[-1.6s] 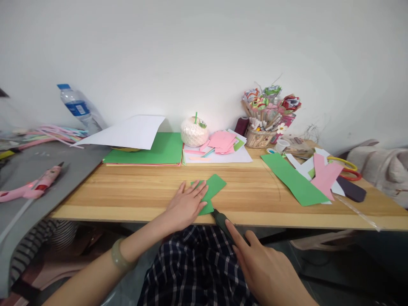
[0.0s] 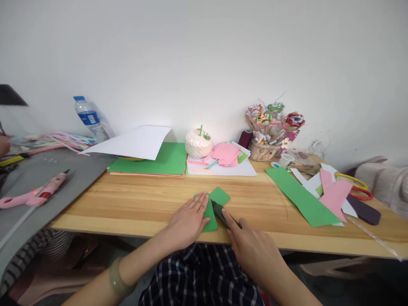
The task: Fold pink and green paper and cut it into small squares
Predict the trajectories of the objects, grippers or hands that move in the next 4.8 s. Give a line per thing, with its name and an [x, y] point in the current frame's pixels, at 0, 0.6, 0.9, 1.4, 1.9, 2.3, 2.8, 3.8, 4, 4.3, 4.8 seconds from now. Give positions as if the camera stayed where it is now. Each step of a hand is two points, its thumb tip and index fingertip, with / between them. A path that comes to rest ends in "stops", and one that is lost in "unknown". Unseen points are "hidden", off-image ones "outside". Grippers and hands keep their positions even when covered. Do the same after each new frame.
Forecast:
dark green craft knife: [224, 218] [244, 197] [252, 212] [252, 233] [252, 252] [234, 259] [231, 252] [232, 243] [231, 238] [231, 236] [229, 228]
left hand: [211, 219]/[208, 198] [204, 207]/[199, 196] [186, 207]/[202, 199] [204, 226]/[205, 210] [200, 210]/[202, 213] [201, 214]/[201, 214] [208, 212]/[214, 206] [209, 215]/[218, 207] [209, 216]/[218, 204] [208, 216]/[211, 203] [208, 216]/[211, 204]
right hand: [234, 232]/[224, 211] [248, 208]/[244, 191] [261, 227]/[253, 204] [262, 251]/[251, 224] [266, 274]/[251, 241] [254, 285]/[234, 251] [247, 273]/[235, 243] [248, 273]/[238, 241] [244, 262]/[235, 233] [244, 260]/[234, 232] [240, 247]/[232, 222]

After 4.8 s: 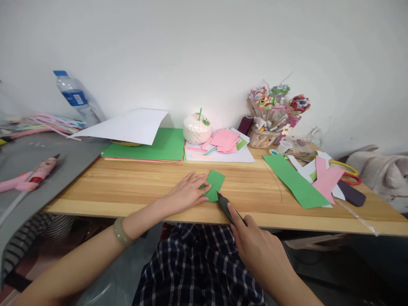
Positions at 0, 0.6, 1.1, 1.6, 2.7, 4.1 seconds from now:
dark green craft knife: [228, 210] [244, 199] [245, 215] [242, 225] [230, 224] [230, 219]
left hand: [207, 200]/[210, 189] [209, 210]/[208, 193] [202, 187]/[213, 181] [203, 198]/[206, 195] [200, 194]/[209, 195] [200, 198]/[210, 197]
right hand: [237, 227]/[230, 204] [253, 214]/[247, 194] [257, 232]/[246, 208] [254, 241]/[241, 215] [244, 240]/[231, 216] [244, 240]/[233, 215]

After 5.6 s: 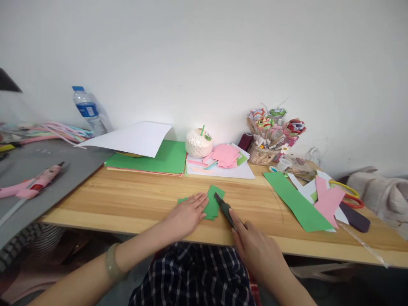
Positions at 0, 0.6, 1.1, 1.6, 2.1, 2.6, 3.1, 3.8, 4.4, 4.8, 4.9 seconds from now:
dark green craft knife: [227, 213] [253, 214] [254, 216] [256, 218] [255, 219] [251, 221] [251, 227] [240, 260] [236, 240] [232, 238] [232, 238]
small folded green paper: [214, 201] [215, 200] [215, 200] [215, 200] [216, 201] [210, 206] [207, 206] [209, 209] stops
bunch of small green paper pieces: [189, 204] [191, 215] [192, 206] [213, 167] [226, 169] stops
left hand: [205, 214]/[208, 202] [193, 216]/[196, 202] [199, 204]/[195, 204] [216, 165]/[218, 159] [207, 220]/[223, 202] [200, 219]/[208, 209] [198, 212]/[200, 213] [196, 197]/[199, 196] [187, 195]/[191, 200] [208, 208]/[220, 202] [208, 209]/[217, 200]
right hand: [237, 231]/[230, 211] [257, 227]/[254, 207] [259, 229]/[254, 208] [261, 230]/[255, 210] [260, 231]/[254, 211] [257, 233]/[251, 212] [257, 240]/[248, 218] [256, 279]/[235, 247] [248, 258]/[235, 232] [245, 255]/[231, 230] [245, 255]/[231, 229]

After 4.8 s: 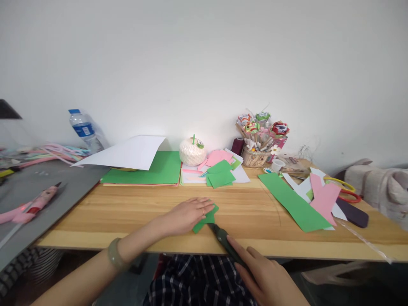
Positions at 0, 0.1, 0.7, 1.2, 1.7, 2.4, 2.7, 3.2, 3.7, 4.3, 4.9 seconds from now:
dark green craft knife: [228, 246] [228, 246] [228, 241] [227, 233] [228, 232] [241, 220] [243, 225] [232, 250] [231, 250] [230, 248] [230, 233]
small folded green paper: [205, 217] [205, 216] [204, 216] [203, 215] [203, 214] [200, 214] [205, 210] [198, 212] [200, 217] [203, 216] [199, 216]
left hand: [203, 216]/[215, 208] [203, 217]/[212, 206] [202, 216]/[212, 206] [202, 218]/[209, 202] [202, 219]/[206, 203] [196, 207]/[202, 201] [206, 226]/[203, 211] [194, 216]/[199, 214] [194, 223]/[196, 220] [203, 220]/[207, 202] unknown
right hand: [243, 262]/[227, 236] [243, 262]/[228, 236] [242, 259]/[229, 235] [236, 246]/[226, 224] [236, 244]/[225, 223] [245, 230]/[237, 212] [248, 236]/[239, 216] [247, 267]/[228, 241] [244, 267]/[227, 238] [243, 270]/[228, 241] [240, 250]/[228, 228]

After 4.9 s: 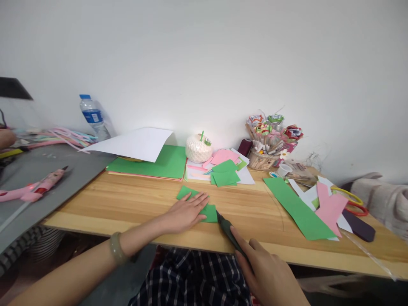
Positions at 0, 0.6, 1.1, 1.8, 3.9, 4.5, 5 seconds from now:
dark green craft knife: [230, 233] [257, 214] [261, 208] [273, 221] stops
small folded green paper: [203, 213] [200, 212] [200, 212] [209, 215] [223, 160] stops
bunch of small green paper pieces: [224, 173] [224, 173] [224, 173] [225, 174] [223, 160] stops
small green paper rectangle: [188, 195] [198, 200] [195, 193] [195, 216] hidden [221, 186] [225, 188]
long green paper strip: [298, 208] [298, 208] [298, 208] [298, 208] [298, 208] [298, 208] [288, 201]
right hand: [242, 250]/[231, 228] [262, 224]/[259, 206] [265, 218]/[266, 206] [233, 185]/[230, 170] [224, 171]/[225, 167] [244, 198]/[238, 197] [295, 211]/[293, 213]

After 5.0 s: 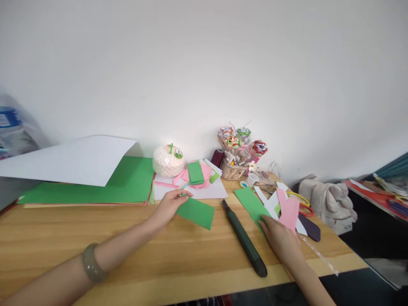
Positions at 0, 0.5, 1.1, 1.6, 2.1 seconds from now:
small green paper rectangle: [196, 212] [172, 232] [162, 219] [188, 238] [193, 230]
long green paper strip: [256, 212] [276, 210] [168, 239] [168, 235] [168, 235]
left hand: [191, 197]/[192, 196] [159, 209]/[171, 198] [149, 205]/[152, 203] [168, 238]/[176, 228] [157, 252]/[177, 243]
right hand: [263, 222]/[261, 223] [271, 219]/[268, 211] [183, 230]/[176, 229] [202, 232]/[201, 222] [203, 234]/[200, 226]

